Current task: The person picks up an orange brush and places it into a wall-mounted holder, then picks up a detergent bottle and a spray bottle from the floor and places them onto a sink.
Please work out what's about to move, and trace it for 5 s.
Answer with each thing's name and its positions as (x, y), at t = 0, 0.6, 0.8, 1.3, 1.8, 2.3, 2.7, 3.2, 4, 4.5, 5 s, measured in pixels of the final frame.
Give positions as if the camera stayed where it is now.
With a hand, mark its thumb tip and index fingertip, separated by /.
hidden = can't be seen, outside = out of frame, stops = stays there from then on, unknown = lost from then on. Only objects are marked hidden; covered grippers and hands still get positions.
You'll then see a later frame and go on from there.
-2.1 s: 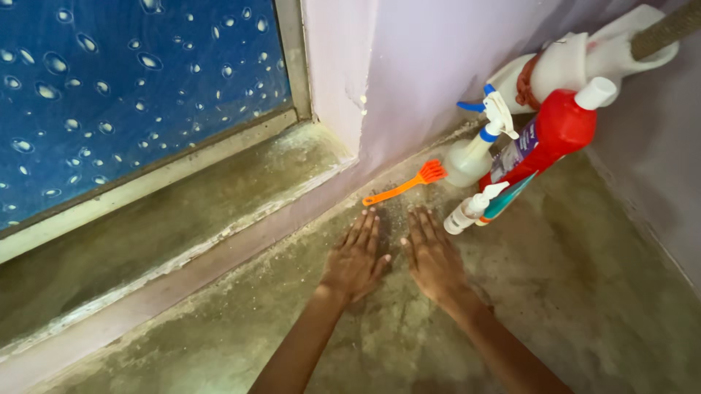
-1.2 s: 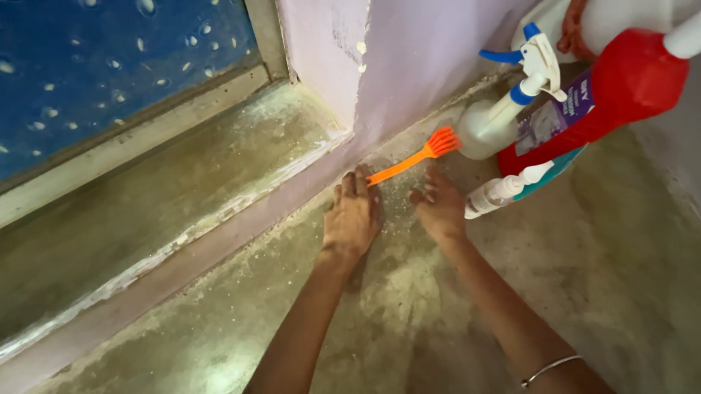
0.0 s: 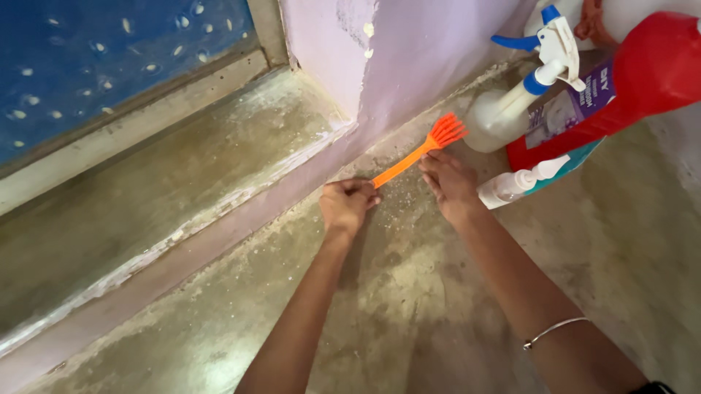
orange scrub brush: (416, 155) (417, 169) (418, 176) (427, 196) (433, 228) (460, 249) (485, 242) hidden hidden hidden hidden
left hand: (369, 184)/(373, 184) (365, 208)/(368, 207) (366, 218)/(367, 216) (371, 248)/(373, 240) (367, 294)/(368, 287) (375, 329)/(377, 317) (390, 345)/(390, 322) unknown
right hand: (426, 161)/(429, 154) (427, 158)/(425, 157) (427, 165)/(426, 166) (428, 188)/(431, 186) (442, 212)/(445, 205) (470, 211)/(470, 209) (494, 195)/(498, 191) (662, 158)/(638, 134) unknown

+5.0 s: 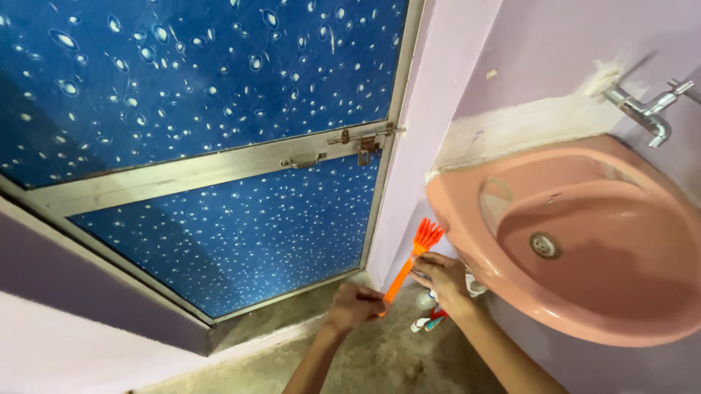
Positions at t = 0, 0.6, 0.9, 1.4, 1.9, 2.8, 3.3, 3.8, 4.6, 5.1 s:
orange scrub brush: (409, 266) (416, 249) (415, 245) (407, 248) (363, 253) (183, 294) (31, 346) outside outside outside
left hand: (381, 305)/(382, 300) (390, 291)/(389, 285) (393, 286)/(393, 280) (389, 294)/(386, 289) (351, 299)/(346, 293) (175, 353)/(176, 350) outside outside outside outside
right hand: (416, 260)/(415, 260) (426, 242)/(424, 240) (425, 239)/(422, 234) (414, 239)/(411, 236) (368, 241)/(365, 236) (189, 275)/(188, 270) (37, 327)/(41, 320) outside outside outside

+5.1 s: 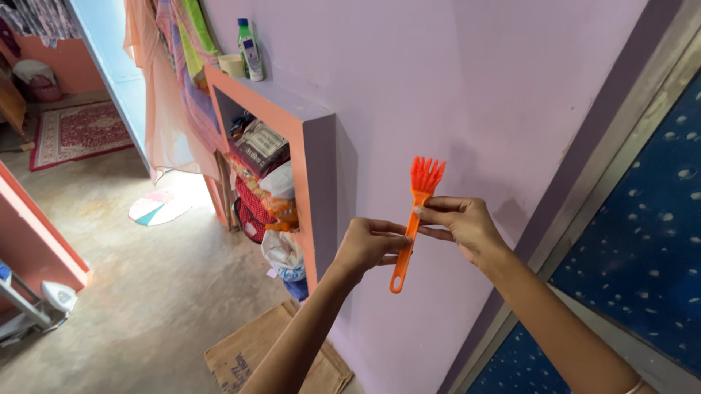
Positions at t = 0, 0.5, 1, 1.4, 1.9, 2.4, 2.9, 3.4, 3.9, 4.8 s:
orange scrub brush: (413, 224) (433, 120) outside outside outside outside outside outside outside outside
left hand: (408, 240)/(405, 235) (428, 139)/(425, 139) outside outside outside outside outside outside outside outside
right hand: (421, 209)/(419, 206) (443, 113)/(440, 105) outside outside outside outside outside outside outside outside

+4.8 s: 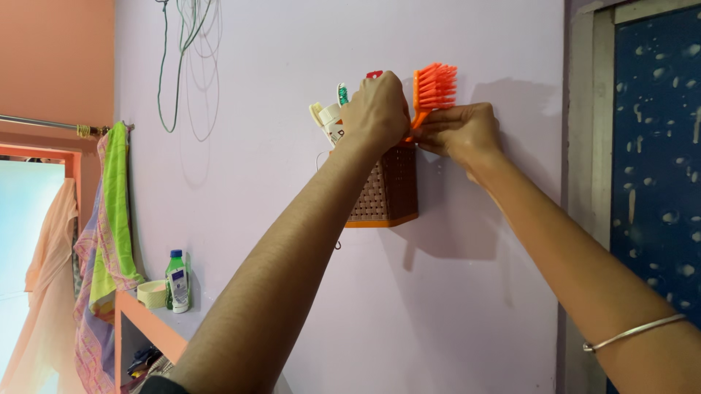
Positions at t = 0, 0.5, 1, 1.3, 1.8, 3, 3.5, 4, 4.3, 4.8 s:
left hand: (399, 108)/(393, 107) (394, 114)/(392, 111) (392, 126)/(392, 113) (397, 130)/(389, 114) (404, 127)/(391, 101) (484, 245)/(446, 171) (528, 308)/(495, 230) (569, 354)/(537, 270) (624, 391)/(591, 300) outside
right hand: (429, 134)/(423, 124) (424, 132)/(425, 123) (431, 128)/(431, 121) (429, 133)/(433, 124) (427, 161)/(453, 127) (534, 222)/(542, 153) (611, 281)/(601, 207) (641, 345)/(665, 263) outside outside

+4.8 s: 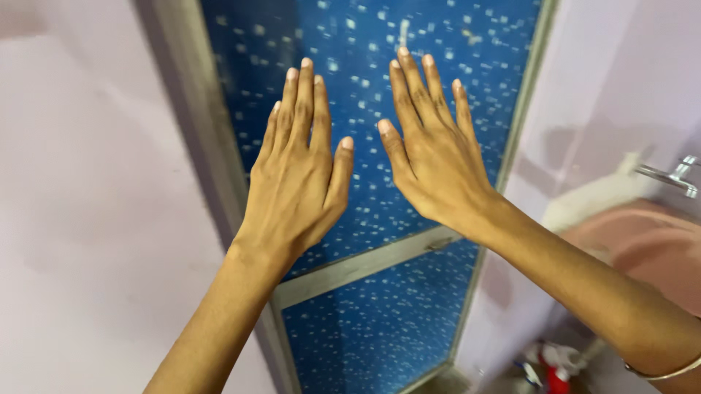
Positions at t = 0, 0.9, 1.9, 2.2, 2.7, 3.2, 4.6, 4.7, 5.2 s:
left hand: (343, 139)/(313, 78) (527, 204)/(516, 152) (699, 312)/(688, 253) outside outside outside/(700, 305) (689, 349)/(656, 313) (679, 349)/(647, 314) (615, 366)/(595, 335)
right hand: (383, 128)/(397, 65) (591, 198)/(617, 148) outside outside outside outside outside outside (685, 392)/(689, 366)

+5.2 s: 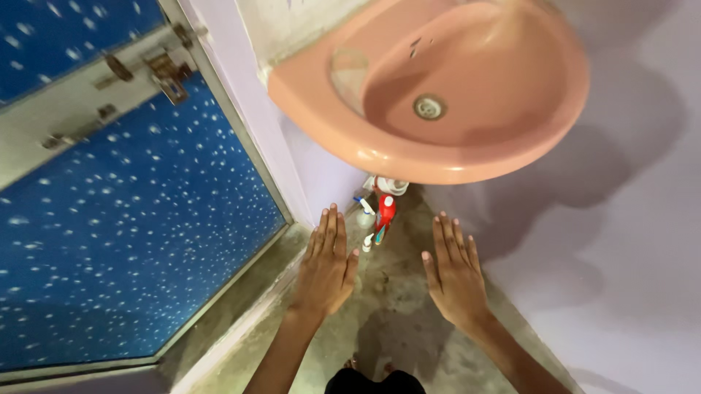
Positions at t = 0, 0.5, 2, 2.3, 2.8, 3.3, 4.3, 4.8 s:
left hand: (355, 251)/(337, 214) (360, 257)/(351, 234) (356, 257)/(353, 241) (358, 246)/(355, 232) (359, 238)/(350, 219) (370, 228)/(357, 209) (371, 227)/(357, 212) (363, 232)/(351, 215)
right hand: (427, 255)/(439, 219) (401, 261)/(410, 238) (372, 240)/(377, 228) (370, 232)/(375, 219) (372, 222)/(374, 208) (370, 215)/(373, 204) (363, 213)/(366, 209) (357, 218)/(360, 214)

